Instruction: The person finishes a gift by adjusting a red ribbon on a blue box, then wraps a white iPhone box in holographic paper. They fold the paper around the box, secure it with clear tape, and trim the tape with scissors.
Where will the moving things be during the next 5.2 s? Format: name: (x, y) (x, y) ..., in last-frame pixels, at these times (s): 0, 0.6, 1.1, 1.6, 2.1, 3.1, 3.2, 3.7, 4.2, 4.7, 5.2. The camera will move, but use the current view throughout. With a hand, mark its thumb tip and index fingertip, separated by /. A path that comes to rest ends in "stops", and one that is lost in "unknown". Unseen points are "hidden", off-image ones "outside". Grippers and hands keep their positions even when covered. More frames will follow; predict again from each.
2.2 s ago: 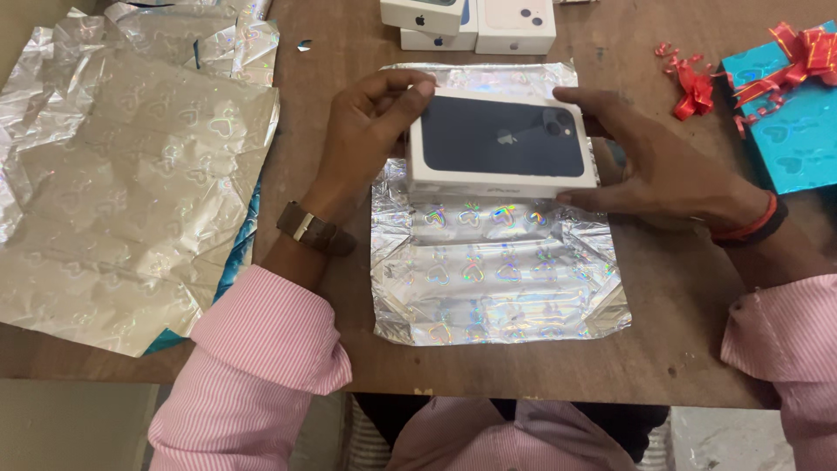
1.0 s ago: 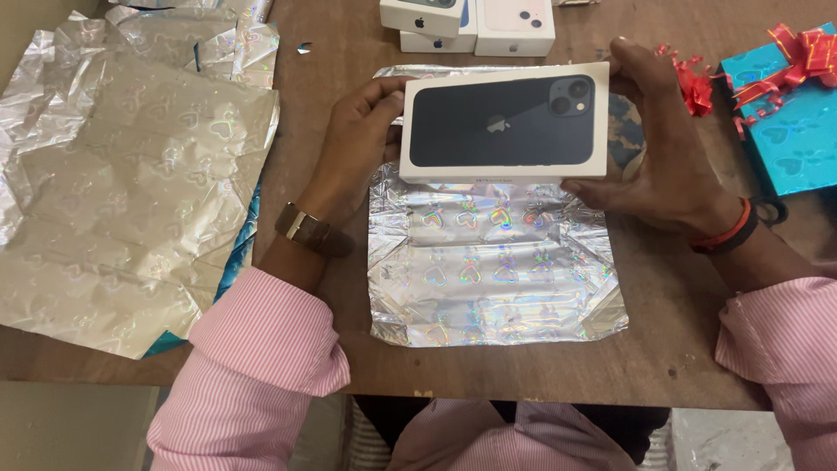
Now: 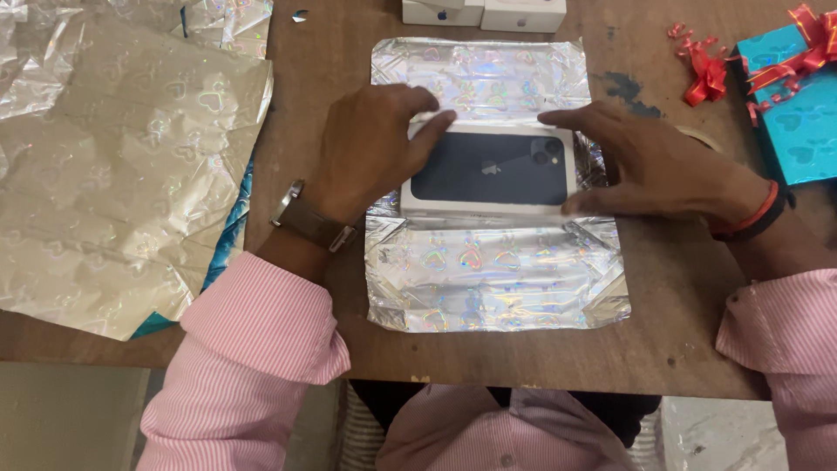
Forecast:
white iPhone box with dark phone picture: (489, 169) (499, 182) (498, 184) (500, 182) (498, 181) (496, 183) (498, 184) (497, 188) (476, 175) (478, 187) (484, 185)
silver and blue holographic wrapping paper: (492, 220) (492, 220) (492, 220) (492, 220) (492, 220) (473, 176) (471, 171) (450, 141) (460, 142) (485, 155) (502, 167)
left hand: (453, 119)/(436, 110) (485, 240)/(483, 131) (482, 240)/(487, 136) (484, 236)/(488, 133) (485, 234)/(487, 132) (487, 236)/(487, 137) (486, 236)/(487, 138) (492, 203)/(489, 143) (487, 193)/(486, 144) (470, 178)/(462, 146) (407, 197)/(404, 144)
right hand: (562, 211)/(545, 117) (555, 160)/(550, 125) (561, 151)/(559, 119) (618, 294)/(601, 241) (592, 309)/(565, 264) (537, 320)/(511, 289) (543, 317)/(516, 285) (552, 274)/(532, 240) (521, 193)/(532, 179) (509, 196)/(521, 180) (509, 199)/(522, 179)

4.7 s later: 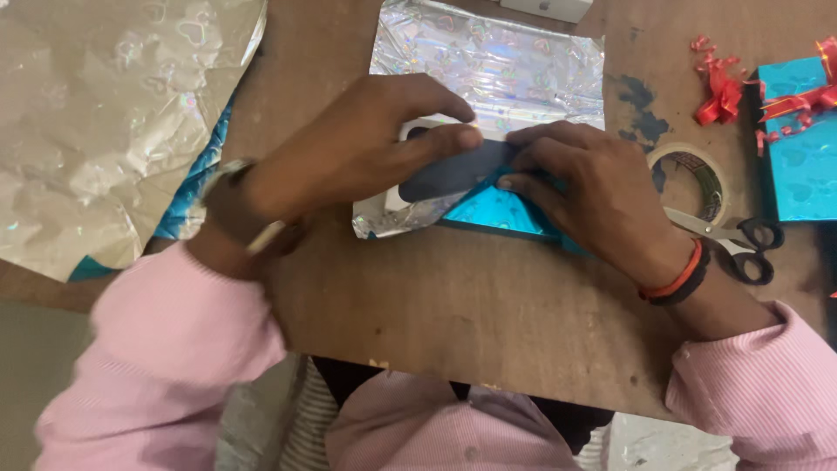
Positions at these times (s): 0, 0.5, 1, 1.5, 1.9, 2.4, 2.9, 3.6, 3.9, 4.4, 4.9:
white iPhone box with dark phone picture: (473, 166) (499, 177) (513, 165) (501, 158) (504, 157) (511, 156) (513, 157) (520, 159) (515, 162) (516, 164) (524, 163)
left hand: (467, 154)/(463, 118) (394, 165)/(399, 104) (507, 204)/(516, 104) (504, 199)/(509, 113) (507, 195)/(514, 119) (508, 197)/(509, 125) (508, 196)/(508, 126) (510, 195)/(508, 129) (507, 193)/(507, 129) (507, 174)/(508, 127) (497, 147)/(505, 126)
right hand: (506, 182)/(521, 166) (505, 185)/(522, 165) (511, 183)/(517, 166) (587, 225)/(591, 189) (635, 160)/(632, 151) (597, 190)/(596, 157) (623, 170)/(612, 155) (611, 182)/(604, 154) (610, 182)/(606, 161) (521, 270)/(529, 214) (483, 264)/(521, 160)

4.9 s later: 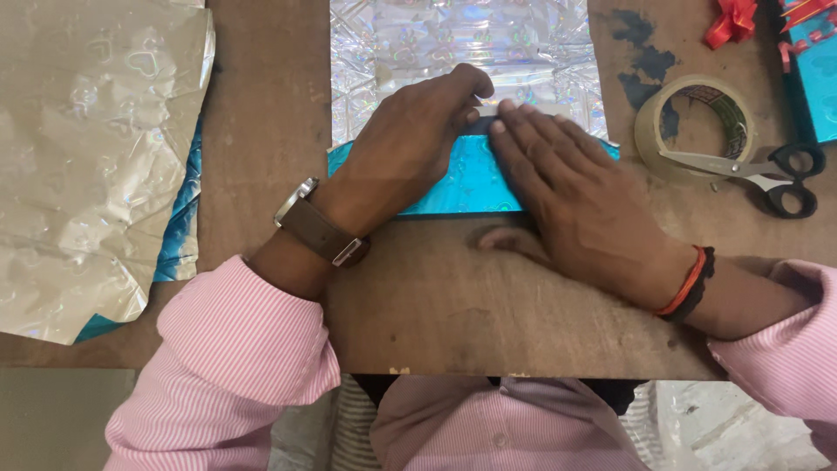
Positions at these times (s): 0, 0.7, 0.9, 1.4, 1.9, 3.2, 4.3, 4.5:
black-handled scissors: (753, 173) (753, 173) (753, 173) (753, 173) (753, 173) (753, 173) (726, 147) (776, 115)
left hand: (474, 114)/(478, 90) (563, 246)/(532, 113) (519, 238)/(493, 109) (472, 221)/(448, 114) (466, 214)/(445, 111) (557, 98)/(503, 21) (559, 122)/(503, 32) (556, 124)/(503, 31)
right hand: (481, 241)/(500, 124) (503, 211)/(506, 109) (494, 210)/(511, 103) (489, 217)/(515, 103) (463, 232)/(477, 132) (478, 219)/(523, 105) (726, 147)/(717, 116) (750, 105)/(754, 55)

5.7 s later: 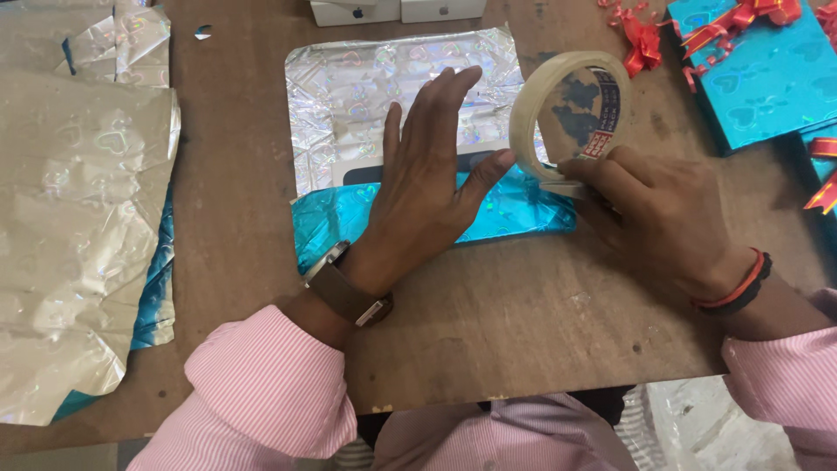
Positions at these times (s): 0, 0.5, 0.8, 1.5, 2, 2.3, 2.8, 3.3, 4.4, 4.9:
roll of clear tape: (570, 118) (588, 118) (589, 119) (622, 98) (614, 115) (618, 105) (611, 106) (599, 109) (577, 131) (591, 141)
black-handled scissors: (615, 194) (634, 194) (644, 192) (688, 154) (709, 172) (726, 173) (725, 178) (716, 182) (686, 184) (683, 187)
left hand: (510, 157)/(471, 72) (510, 154)/(472, 75) (509, 155)/(473, 78) (512, 154)/(471, 80) (515, 156)/(476, 84) (514, 160)/(475, 86) (517, 172)/(492, 127) (518, 169)/(490, 128) (515, 169)/(498, 103) (506, 170)/(519, 119)
right hand: (580, 196)/(571, 167) (595, 192)/(581, 160) (601, 186)/(582, 152) (613, 157)/(625, 139) (673, 115)/(616, 122) (756, 72)/(620, 75) (747, 73)/(618, 62) (722, 97)/(605, 63) (701, 109)/(611, 69) (662, 147)/(619, 70)

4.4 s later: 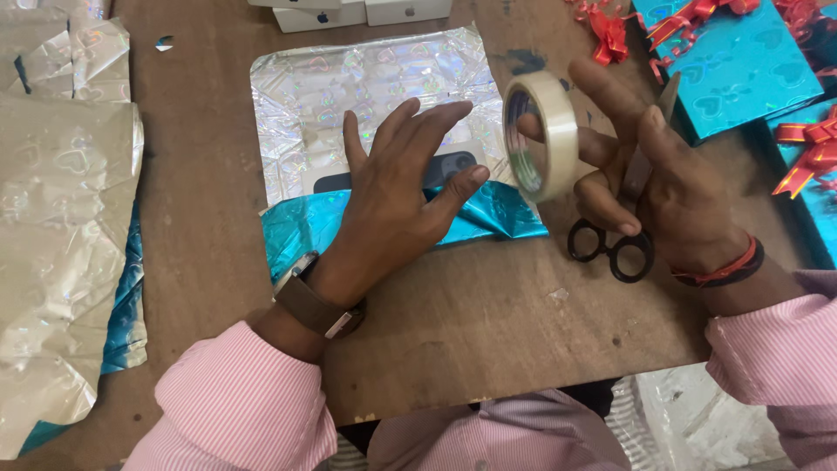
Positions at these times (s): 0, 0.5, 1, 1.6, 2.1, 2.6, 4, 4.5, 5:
roll of clear tape: (540, 136) (555, 145) (545, 138) (475, 99) (465, 106) (436, 89) (481, 125) (473, 138) (485, 145)
black-handled scissors: (632, 190) (631, 192) (625, 194) (633, 185) (558, 244) stops
left hand: (484, 175)/(465, 109) (475, 176)/(485, 126) (490, 207)/(499, 177) (474, 165)/(460, 139) (457, 155)/(456, 97) (399, 173)/(406, 64) (455, 158)/(439, 105) (482, 183)/(462, 132) (448, 161)/(458, 132)
right hand: (657, 111)/(573, 73) (624, 148)/(581, 74) (616, 141)/(571, 74) (640, 115)/(609, 63) (608, 115)/(622, 60) (498, 177)/(497, 129) (510, 144)/(518, 106) (486, 163)/(467, 132) (483, 165)/(475, 130)

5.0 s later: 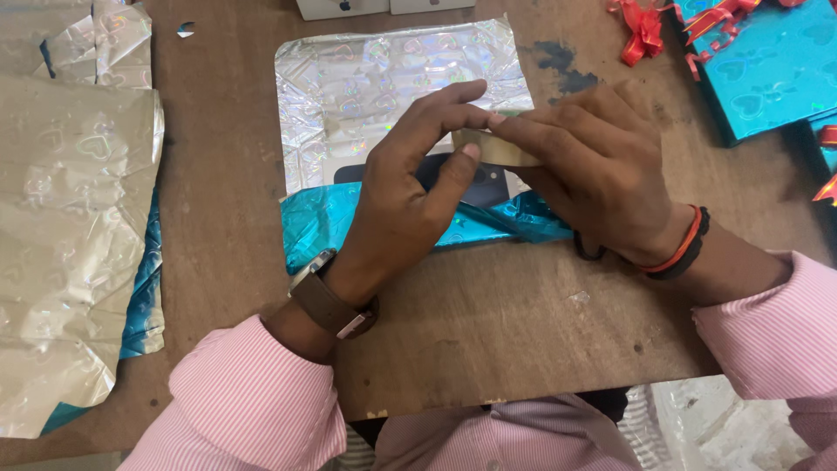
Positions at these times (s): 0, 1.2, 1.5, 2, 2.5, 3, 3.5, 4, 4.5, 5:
roll of clear tape: (510, 137) (513, 101) (528, 108) (487, 93) (495, 132) stops
left hand: (471, 153)/(482, 123) (492, 165)/(433, 96) (479, 152)/(460, 92) (478, 146)/(449, 74) (486, 174)/(484, 118) (482, 182)/(482, 151) (487, 184)/(480, 158) (475, 181)/(479, 157) stops
right hand: (506, 158)/(501, 121) (517, 154)/(525, 118) (500, 167)/(510, 127) (499, 173)/(498, 128) (505, 162)/(513, 109) (508, 171)/(505, 125) (510, 175)/(504, 132) (516, 170)/(506, 130) stops

